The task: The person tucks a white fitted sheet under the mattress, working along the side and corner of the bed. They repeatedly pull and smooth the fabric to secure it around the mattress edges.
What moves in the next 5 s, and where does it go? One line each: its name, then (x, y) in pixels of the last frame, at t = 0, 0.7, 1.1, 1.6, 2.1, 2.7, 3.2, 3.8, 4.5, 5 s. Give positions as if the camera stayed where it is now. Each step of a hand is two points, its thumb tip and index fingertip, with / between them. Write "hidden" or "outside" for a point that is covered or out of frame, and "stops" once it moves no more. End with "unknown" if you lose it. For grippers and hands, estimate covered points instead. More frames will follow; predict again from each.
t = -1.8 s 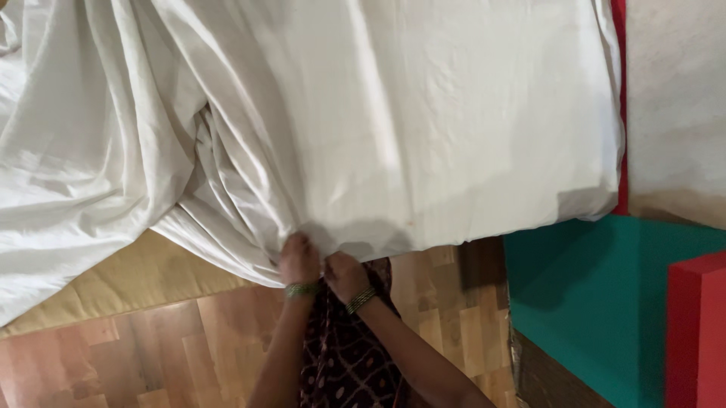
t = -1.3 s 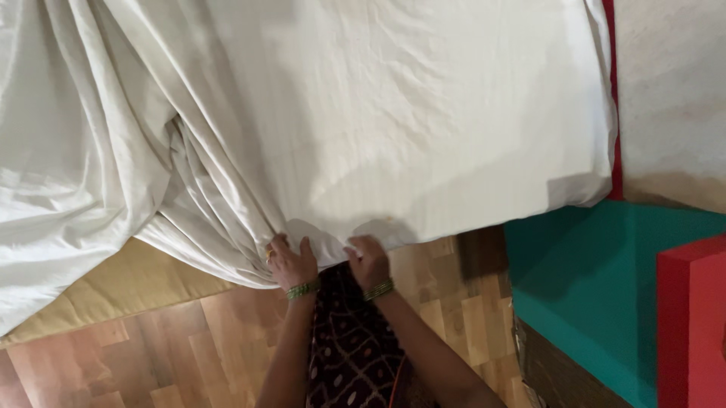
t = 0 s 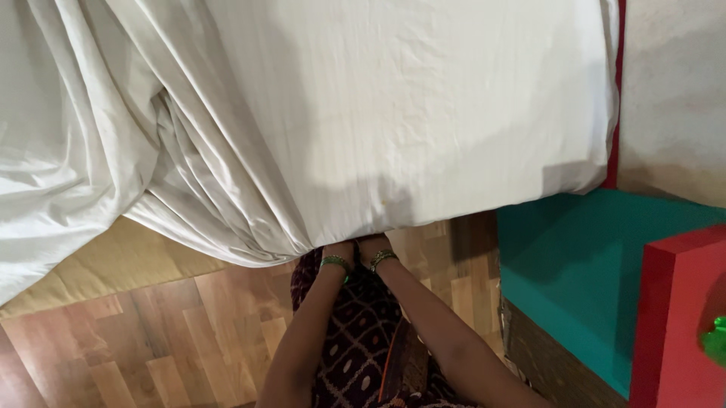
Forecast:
left hand: (352, 258)/(350, 240) (354, 255)/(351, 237) (370, 258)/(362, 230) (370, 227)/(359, 212) (372, 245)/(366, 221) (401, 247)/(396, 220) (402, 232)/(397, 210) (399, 249)/(396, 218) (414, 237)/(411, 214) (412, 243)/(414, 214)
right hand: (360, 248)/(355, 234) (361, 243)/(350, 225) (371, 244)/(375, 220) (372, 238)/(378, 232) (377, 237)/(380, 233) (400, 237)/(403, 230) (398, 230)/(397, 208) (404, 241)/(399, 219) (415, 231)/(417, 214) (414, 238)/(420, 211)

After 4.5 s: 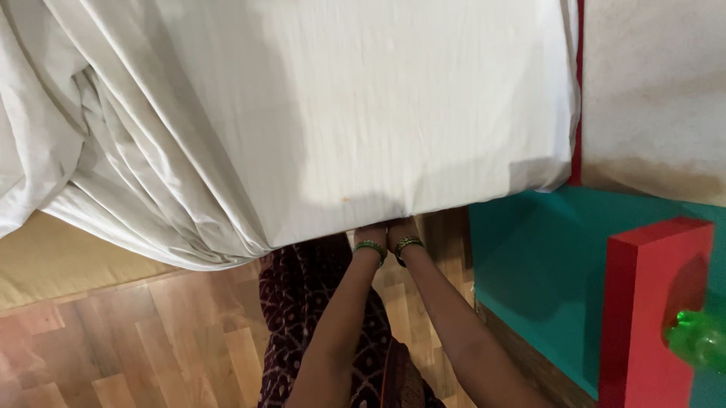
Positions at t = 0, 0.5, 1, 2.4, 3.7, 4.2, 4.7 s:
white fitted sheet: (270, 119) (270, 116) (268, 118) (244, 110) (245, 123) stops
left hand: (383, 237)/(380, 213) (381, 242)/(383, 212) (313, 261)/(305, 232) (165, 191)/(94, 203) (197, 273)/(202, 266) (297, 268)/(282, 242) (295, 257)/(291, 244)
right hand: (385, 231)/(387, 213) (383, 238)/(390, 210) (357, 241)/(363, 213) (325, 258)/(318, 231) (299, 259)/(293, 236) (304, 261)/(296, 242) (299, 260)/(301, 244)

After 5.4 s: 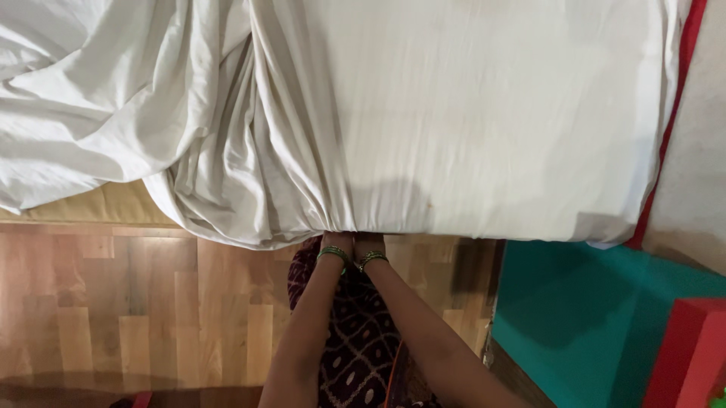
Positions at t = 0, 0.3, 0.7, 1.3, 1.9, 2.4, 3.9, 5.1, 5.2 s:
white fitted sheet: (340, 116) (338, 112) (334, 108) (333, 106) (321, 102) (319, 103) stops
left hand: (348, 252)/(346, 240) (346, 254)/(341, 232) (342, 246)/(340, 234) (341, 243)/(341, 238) (320, 259)/(326, 230) (317, 250)/(321, 237) (250, 218)/(244, 218) (318, 258)/(321, 237) (321, 252)/(319, 235)
right hand: (351, 241)/(356, 228) (349, 248)/(349, 230) (342, 244)/(346, 228) (341, 237)/(345, 222) (337, 244)/(345, 227) (322, 250)/(324, 236) (263, 239)/(266, 233) (324, 248)/(327, 231) (324, 248)/(328, 237)

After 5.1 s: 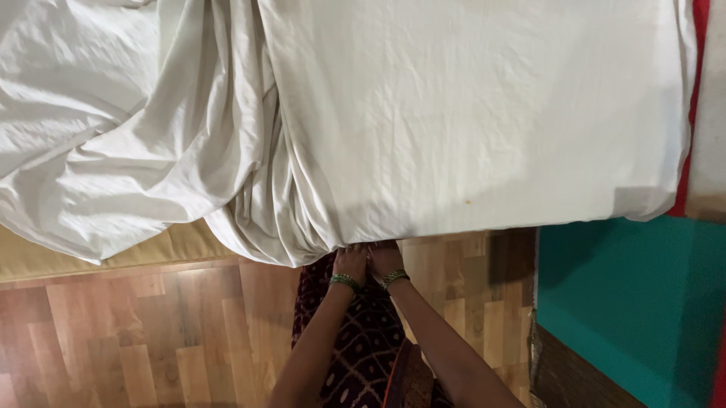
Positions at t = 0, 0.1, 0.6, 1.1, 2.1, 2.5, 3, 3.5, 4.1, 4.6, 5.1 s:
white fitted sheet: (340, 119) (340, 120) (335, 109) (335, 114) (317, 119) (321, 118) (316, 110) (318, 107) (303, 101) (307, 105) (317, 101)
left hand: (363, 266)/(363, 245) (365, 260)/(360, 244) (362, 257)/(361, 250) (361, 259)/(359, 255) (323, 272)/(331, 243) (330, 259)/(333, 241) (266, 165)/(251, 155) (114, 180)/(111, 178) (134, 189)/(121, 184) (138, 190)/(124, 184) (138, 185)/(128, 186)
right hand: (367, 256)/(368, 239) (367, 255)/(369, 245) (366, 252)/(367, 243) (367, 253)/(371, 245) (331, 265)/(335, 244) (328, 255)/(337, 244) (330, 265)/(333, 247) (328, 261)/(340, 235) (249, 146)/(273, 144) (177, 167)/(184, 170) (160, 215)/(172, 214)

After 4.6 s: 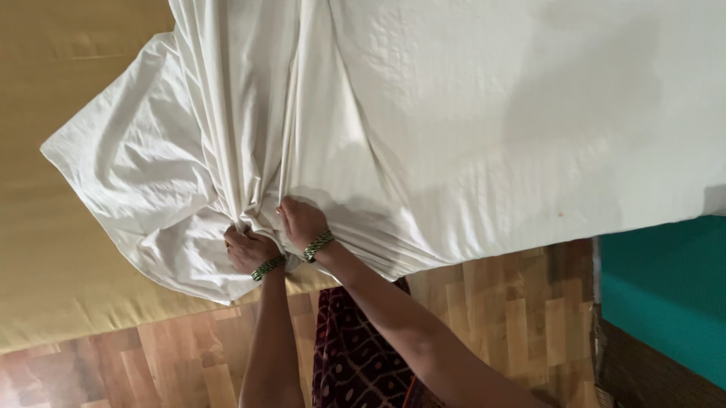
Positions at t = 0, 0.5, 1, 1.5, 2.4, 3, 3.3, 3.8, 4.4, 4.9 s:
white fitted sheet: (397, 136) (399, 128) (392, 126) (381, 145) (379, 153) (376, 148) (376, 148) (376, 146) (375, 139) (376, 140)
left hand: (247, 232)/(234, 227) (238, 224)/(229, 227) (244, 232)/(232, 227) (235, 235)/(221, 236) (310, 284)/(302, 281) (336, 285)/(343, 282) (352, 276)/(349, 272) (390, 298)/(389, 269) (397, 287)/(393, 270) (392, 273)/(386, 255)
right hand: (283, 208)/(287, 210) (268, 254)/(276, 251) (291, 237)/(299, 219) (387, 252)/(384, 249) (371, 293)/(366, 283) (395, 280)/(396, 275) (396, 278)/(394, 269) (406, 281)/(401, 264) (396, 275)/(400, 274) (389, 266)/(388, 266)

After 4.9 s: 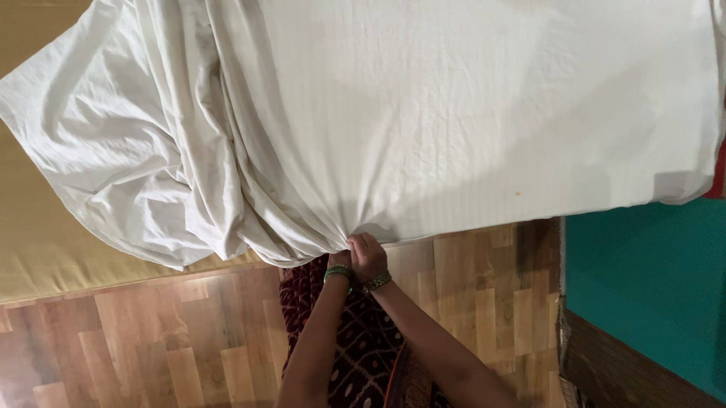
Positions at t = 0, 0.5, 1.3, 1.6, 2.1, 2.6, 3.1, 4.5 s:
left hand: (359, 254)/(355, 237) (355, 278)/(356, 253) (365, 262)/(363, 255) (370, 256)/(366, 246) (338, 250)/(331, 254) (298, 256)/(299, 268) (350, 276)/(353, 251) (348, 274)/(347, 258)
right hand: (352, 240)/(351, 239) (379, 251)/(378, 246) (369, 257)/(371, 251) (368, 256)/(369, 244) (365, 265)/(365, 243) (336, 274)/(334, 250) (337, 268)/(336, 251) (355, 263)/(357, 244)

